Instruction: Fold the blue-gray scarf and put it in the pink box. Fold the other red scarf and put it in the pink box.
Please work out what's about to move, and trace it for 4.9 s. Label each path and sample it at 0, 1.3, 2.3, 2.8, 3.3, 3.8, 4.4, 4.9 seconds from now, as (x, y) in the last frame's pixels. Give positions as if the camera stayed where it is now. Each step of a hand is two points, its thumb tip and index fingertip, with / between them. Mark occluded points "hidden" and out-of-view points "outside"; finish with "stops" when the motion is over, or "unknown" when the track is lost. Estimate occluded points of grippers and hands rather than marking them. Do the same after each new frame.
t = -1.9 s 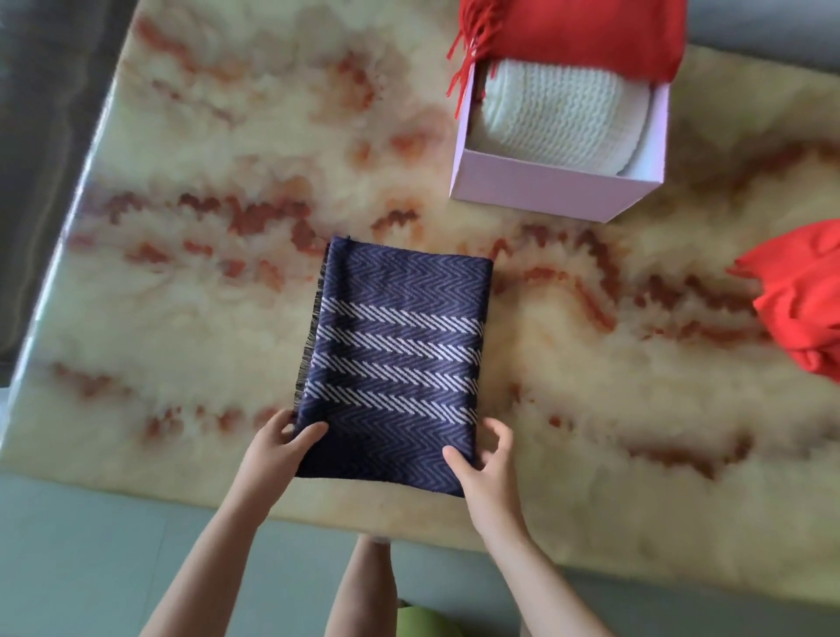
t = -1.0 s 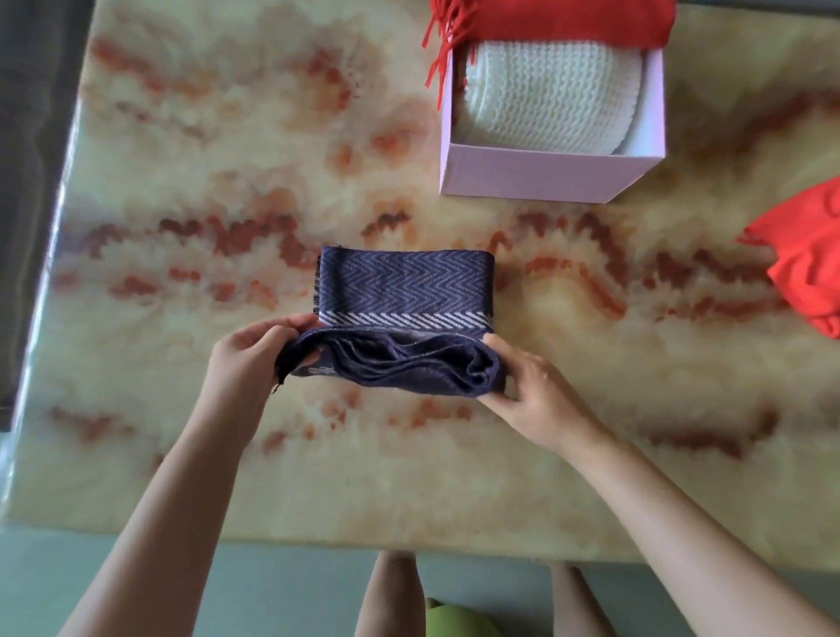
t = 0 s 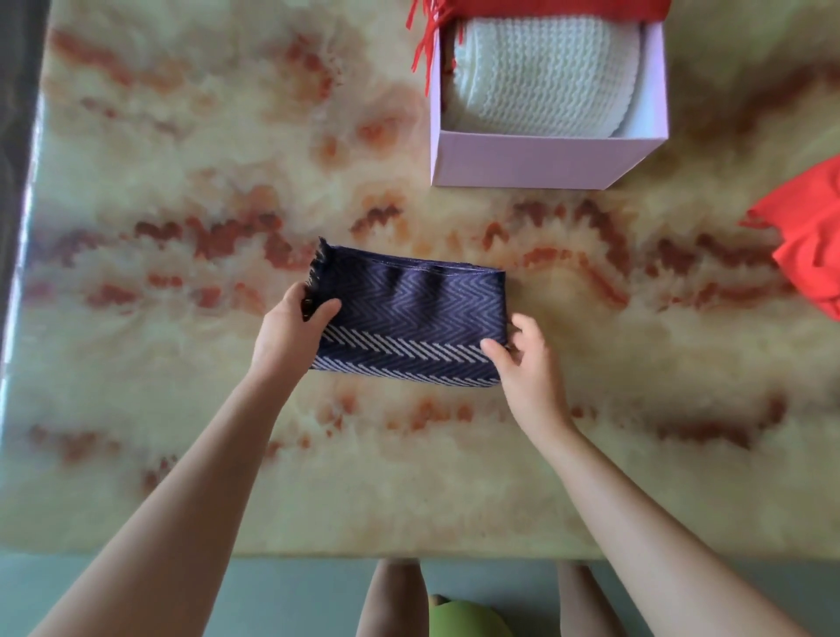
blue-gray scarf with white stripes: (407, 319) (411, 355) (591, 63) (557, 57) (557, 60) (561, 63) (553, 65) (553, 65)
left hand: (334, 296)/(320, 298) (335, 338)/(333, 328) (474, 80)/outside (454, 81)/(461, 3) (524, 72)/(518, 7) (528, 56)/(512, 8) (626, 320)/(622, 285) (676, 318)/(666, 279)
right hand: (481, 341)/(503, 311) (492, 368)/(470, 353) (692, 95)/(679, 11) (672, 78)/(646, 20) (599, 78)/(621, 14) (606, 97)/(618, 38) (702, 319)/(717, 278) (789, 312)/(815, 278)

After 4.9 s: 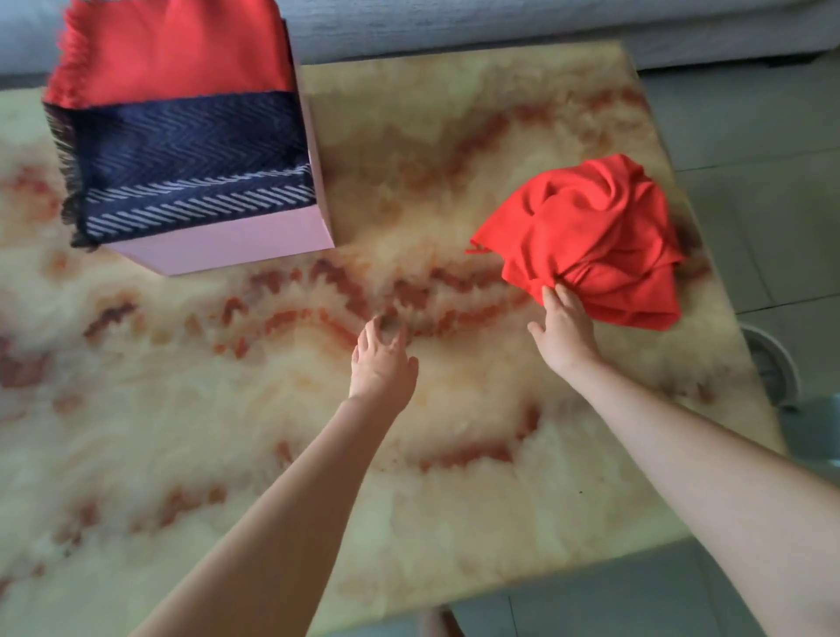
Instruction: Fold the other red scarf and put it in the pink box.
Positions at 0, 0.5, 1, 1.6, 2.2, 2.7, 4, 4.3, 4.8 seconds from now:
red fringed scarf: (588, 239) (572, 311) (568, 330) (561, 318) (352, 432) (102, 502) outside outside outside
left hand: (411, 352)/(403, 316) (476, 340)/(467, 336) (424, 350)/(425, 351) (383, 350)/(394, 354) (148, 467)/(151, 448) outside outside outside outside
right hand: (533, 320)/(547, 285) (458, 506)/(462, 501) (546, 373)/(578, 357) (505, 331)/(499, 326) (309, 341)/(300, 335) (57, 420)/(87, 397) outside outside outside

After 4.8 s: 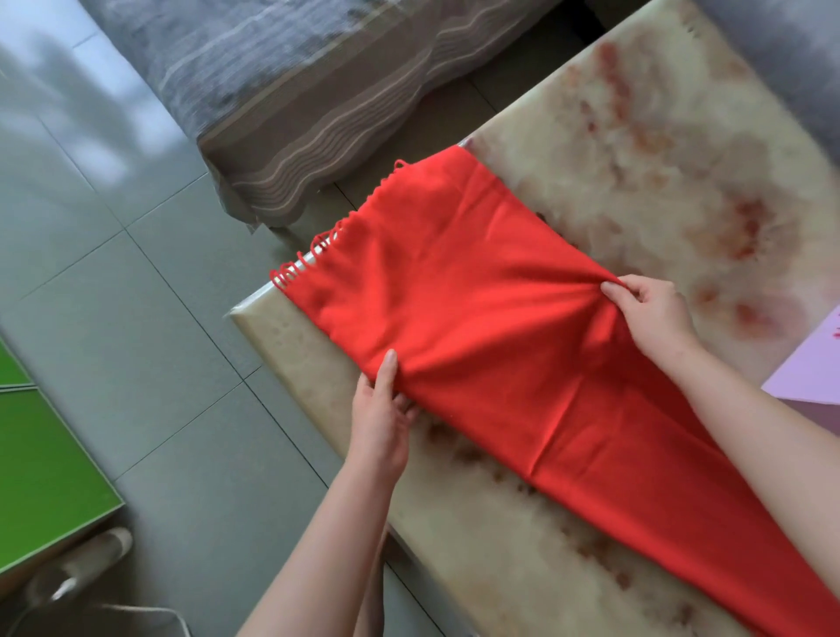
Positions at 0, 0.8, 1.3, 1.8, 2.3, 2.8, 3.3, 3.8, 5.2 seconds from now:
red fringed scarf: (564, 401) (582, 418) (565, 425) (533, 382) (503, 342) (528, 383) (568, 422) (622, 501) (667, 555)
left hand: (397, 352)/(401, 345) (368, 380)/(354, 386) (352, 327)/(341, 323) (298, 302)/(288, 300) (269, 264)/(265, 257) (309, 312)/(282, 327) (501, 453)/(490, 464) (495, 526)/(505, 558) outside
right hand: (602, 285)/(596, 290) (611, 319)/(619, 313) (515, 262)/(538, 250) (454, 198)/(490, 174) (461, 130)/(470, 118) (537, 258)/(559, 233) (630, 382)/(646, 376) (715, 453)/(733, 443) (803, 503)/(791, 513)

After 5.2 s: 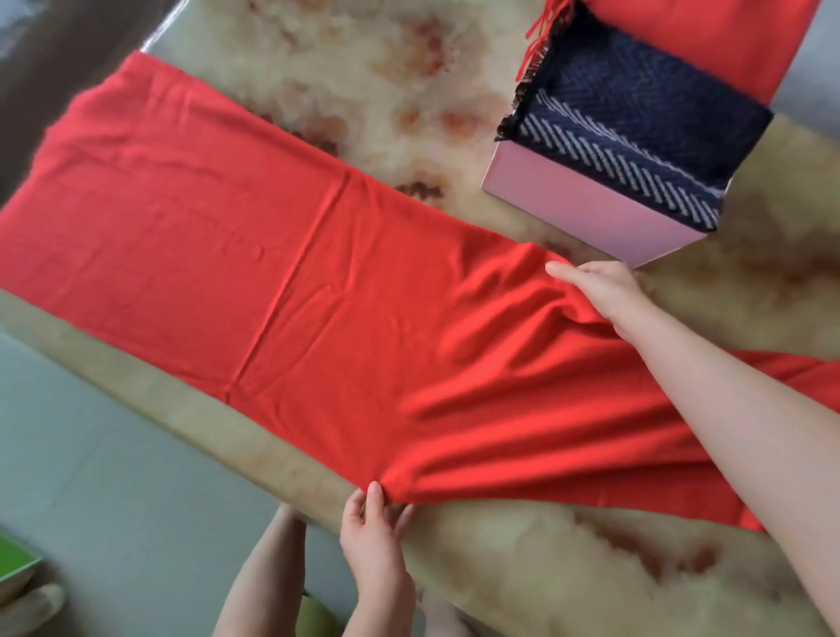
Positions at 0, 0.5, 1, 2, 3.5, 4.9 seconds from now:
red fringed scarf: (446, 361) (453, 357) (444, 357) (366, 336) (450, 337) (597, 386)
left hand: (372, 484)/(369, 479) (403, 487)/(395, 487) (374, 489)/(367, 491) (295, 358)/(261, 316) (435, 417)/(435, 362) (777, 459)/(793, 415)
right hand: (541, 261)/(560, 283) (564, 274)/(571, 268) (535, 273)/(549, 240) (374, 193)/(387, 185) (508, 507)/(527, 486) (835, 555)/(831, 554)

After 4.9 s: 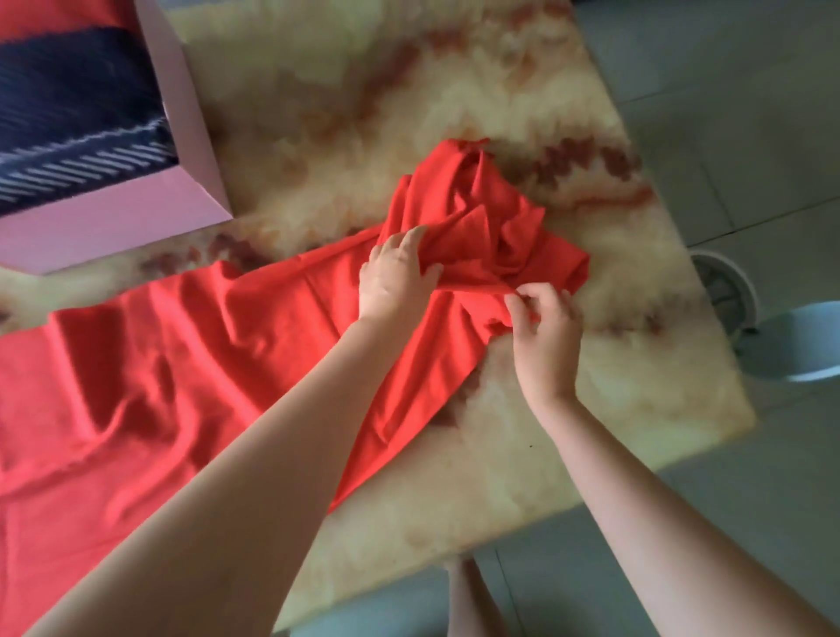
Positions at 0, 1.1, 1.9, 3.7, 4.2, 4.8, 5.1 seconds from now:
red fringed scarf: (249, 348) (579, 306) (560, 335) (553, 340) (557, 340) (547, 342) (547, 341)
left hand: (435, 264)/(422, 221) (647, 212)/(643, 191) (632, 192)/(618, 188) (658, 246)/(629, 261) (658, 275)/(659, 288) (639, 247)/(635, 220) (635, 230)/(636, 201)
right hand: (513, 295)/(514, 295) (723, 324)/(728, 334) (732, 351)/(731, 360) (695, 354)/(690, 366) (692, 350)/(689, 359) (695, 364)/(697, 376) (706, 373)/(716, 387)

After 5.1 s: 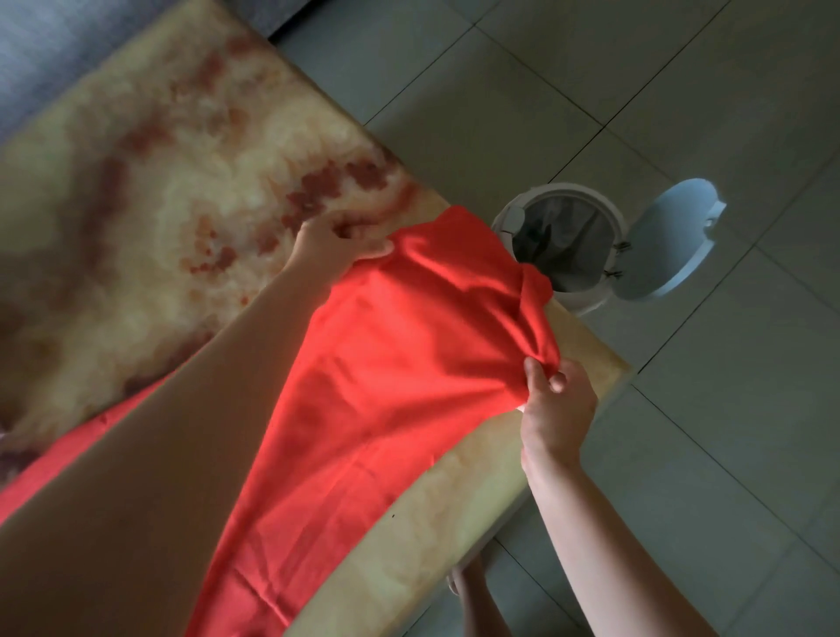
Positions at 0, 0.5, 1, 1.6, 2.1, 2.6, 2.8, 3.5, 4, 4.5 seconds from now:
red fringed scarf: (344, 414) (336, 435) (329, 442) (327, 440) (327, 430) (325, 427) (324, 427) (332, 419) (331, 425) (322, 433)
left hand: (389, 250)/(379, 217) (387, 266)/(377, 259) (385, 259)/(370, 264) (376, 246)/(365, 219) (346, 228)/(352, 239) (394, 255)/(384, 254) (368, 221)/(368, 216) (356, 209)/(366, 185) (337, 235)/(317, 196) (311, 244)/(291, 218)
right hand: (533, 356)/(538, 373) (514, 365)/(512, 376) (508, 364)/(505, 367) (514, 370)/(511, 381) (537, 361)/(534, 370) (535, 370)/(531, 371) (542, 368)/(540, 377) (546, 380)/(548, 381) (485, 408)/(512, 390) (471, 434)/(511, 415)

